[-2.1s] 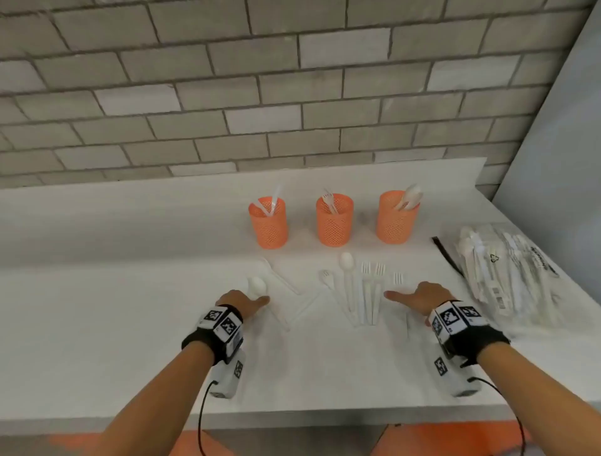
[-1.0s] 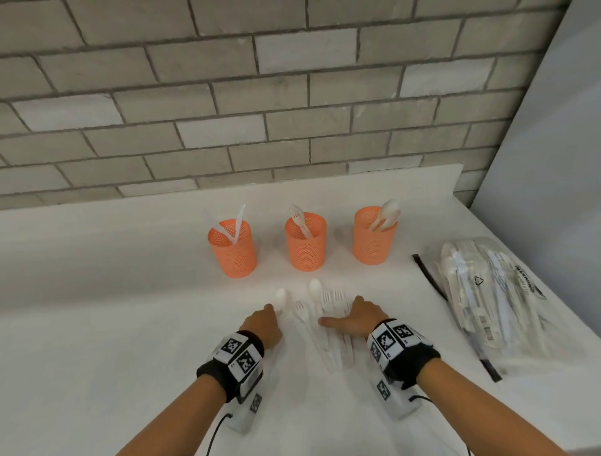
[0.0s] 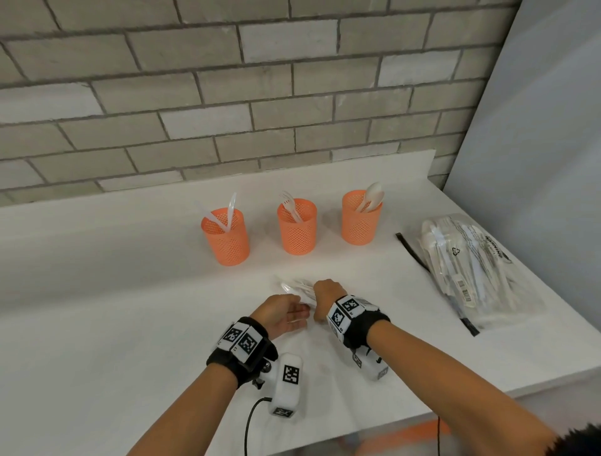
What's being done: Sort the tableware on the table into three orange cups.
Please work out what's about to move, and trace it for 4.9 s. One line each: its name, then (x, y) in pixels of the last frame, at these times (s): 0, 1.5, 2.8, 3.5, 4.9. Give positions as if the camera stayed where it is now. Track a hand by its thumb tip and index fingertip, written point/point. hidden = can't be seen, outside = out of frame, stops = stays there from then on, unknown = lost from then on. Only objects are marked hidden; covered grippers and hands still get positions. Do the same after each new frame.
bunch of white plastic cutlery: (300, 291) (307, 244) (292, 278) (318, 266) (318, 258)
white plastic knife: hidden hidden (273, 256) (246, 230) (269, 229)
left hand: (299, 300)/(308, 303) (300, 264)/(316, 259) (277, 255)/(273, 254) (232, 201)/(241, 205) (262, 215)/(276, 221)
right hand: (319, 313)/(321, 304) (281, 259)/(288, 253) (276, 298)/(279, 292) (300, 275)/(305, 279) (306, 271)/(292, 265)

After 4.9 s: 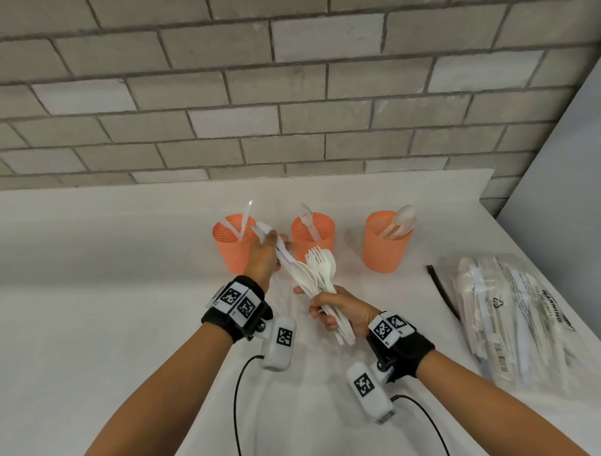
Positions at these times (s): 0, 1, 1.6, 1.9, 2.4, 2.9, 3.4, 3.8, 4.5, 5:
bunch of white plastic cutlery: (325, 287) (328, 284) (308, 278) (311, 283) (315, 284) (317, 286) (320, 284) (323, 289) (320, 286) (326, 287)
white plastic knife: (277, 246) (233, 217) stops
bunch of white plastic forks: hidden hidden (292, 262) (279, 260) (279, 268) (287, 271) (278, 270) (273, 287) (296, 278) (301, 281)
left hand: (271, 230)/(286, 238) (239, 193)/(237, 205) (297, 263)/(289, 273) (280, 253)/(278, 260) (303, 259)/(302, 259) (314, 268)/(307, 267) (282, 259)/(288, 266) (278, 269)/(287, 277) (315, 274)/(314, 277) (316, 273)/(322, 287)
right hand: (307, 301)/(294, 291) (309, 287)/(311, 289) (287, 280)/(288, 282) (294, 271)/(292, 281) (297, 276)/(301, 286) (295, 285)/(301, 290) (304, 273)/(299, 283) (322, 283)/(306, 286) (311, 287)/(303, 278) (317, 288)/(307, 283)

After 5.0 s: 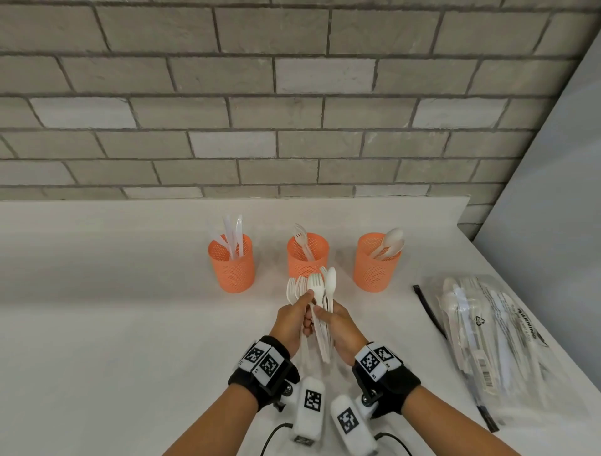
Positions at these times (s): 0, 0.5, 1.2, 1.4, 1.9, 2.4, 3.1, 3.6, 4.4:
bunch of white plastic cutlery: (322, 306) (333, 306) (326, 309) (329, 307) (339, 303) (321, 315) (356, 286) (397, 210) hidden
bunch of white plastic forks: (297, 299) (264, 295) (294, 298) (295, 295) (274, 289) (286, 289) (292, 283) (292, 204) (309, 236)
left hand: (312, 291)/(318, 305) (277, 291)/(282, 290) (319, 297)/(322, 307) (318, 294)/(318, 306) (295, 289)/(292, 291) (308, 290)/(309, 297) (302, 278)/(307, 277) (312, 188)/(310, 208) (314, 230)/(313, 225)
right hand: (313, 306)/(303, 301) (323, 309)/(318, 299) (323, 310)/(312, 312) (326, 306)/(316, 310) (325, 294)/(319, 301) (311, 302)/(300, 319) (351, 299)/(340, 294) (383, 198)/(387, 218) (373, 224)/(366, 216)

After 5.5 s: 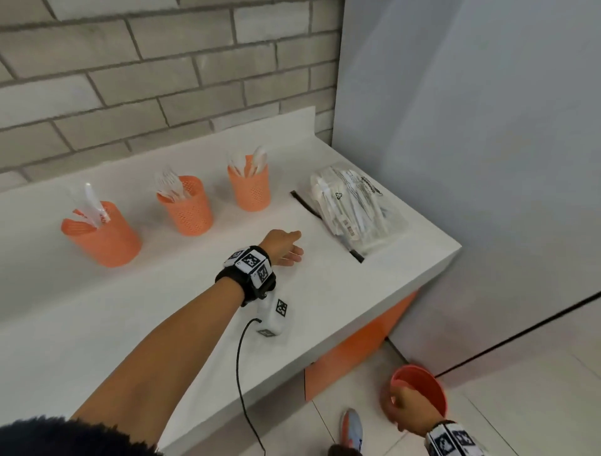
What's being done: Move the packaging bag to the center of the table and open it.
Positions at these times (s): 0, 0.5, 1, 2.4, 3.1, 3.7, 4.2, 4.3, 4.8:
clear zip bag of plastic cutlery: (350, 207) hidden hidden hidden hidden hidden hidden (207, 231) (209, 231)

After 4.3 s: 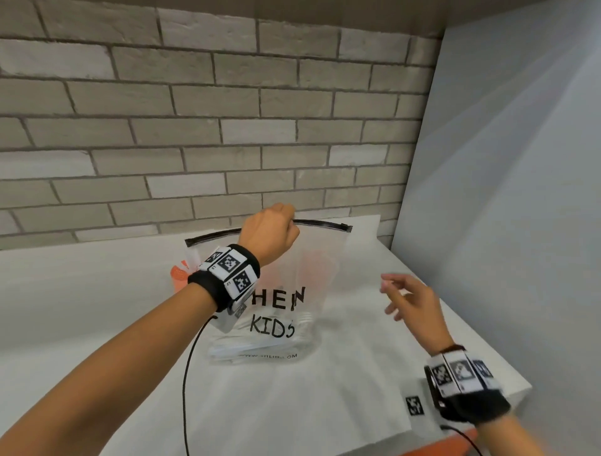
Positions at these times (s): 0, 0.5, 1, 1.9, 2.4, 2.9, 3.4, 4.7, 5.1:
clear zip bag of plastic cutlery: (272, 301) (276, 301) (282, 305) (263, 304) (265, 310) (269, 326) (271, 336) (271, 345) (276, 340)
left hand: (291, 218)/(287, 221) (308, 220)/(300, 221) (311, 217)/(305, 216) (224, 228)/(216, 233) (257, 243)/(240, 239) (221, 305)/(217, 309) (237, 314)/(230, 324) (220, 338)/(213, 331) (225, 359)/(230, 333)
right hand: (383, 284)/(381, 279) (340, 230)/(338, 235) (345, 221)/(348, 226) (315, 210)/(323, 218) (312, 259)/(317, 270) (306, 285)/(300, 282) (301, 300)/(295, 306) (303, 320)/(318, 302) (319, 313)/(321, 299)

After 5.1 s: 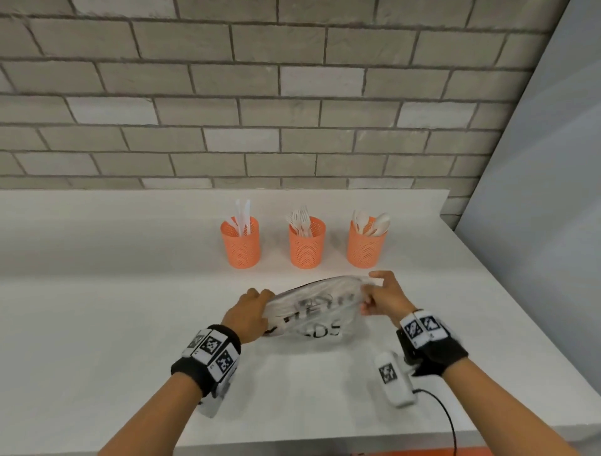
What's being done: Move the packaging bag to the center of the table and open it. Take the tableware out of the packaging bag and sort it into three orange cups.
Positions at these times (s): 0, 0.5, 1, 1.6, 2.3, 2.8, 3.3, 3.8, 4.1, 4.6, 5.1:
clear zip bag of plastic cutlery: (316, 310) (311, 315) (315, 330) (313, 313) (316, 320) (321, 316) (321, 305) (319, 301) (320, 295) (315, 295) (311, 299)
left hand: (264, 319)/(271, 295) (305, 329)/(278, 346) (301, 282)/(308, 276) (284, 281)/(283, 295) (294, 310)/(291, 305) (271, 308)/(282, 308) (275, 318)/(280, 279) (290, 317)/(283, 274) (281, 304)/(278, 267) (282, 300)/(284, 272) (271, 293)/(280, 279)
right hand: (364, 291)/(368, 276) (313, 264)/(319, 256) (344, 325)/(337, 307) (353, 288)/(350, 298) (345, 330)/(346, 324) (377, 322)/(351, 302) (359, 314)/(356, 279) (348, 296)/(355, 278) (362, 300)/(355, 267) (324, 311)/(324, 285) (324, 320)/(307, 281)

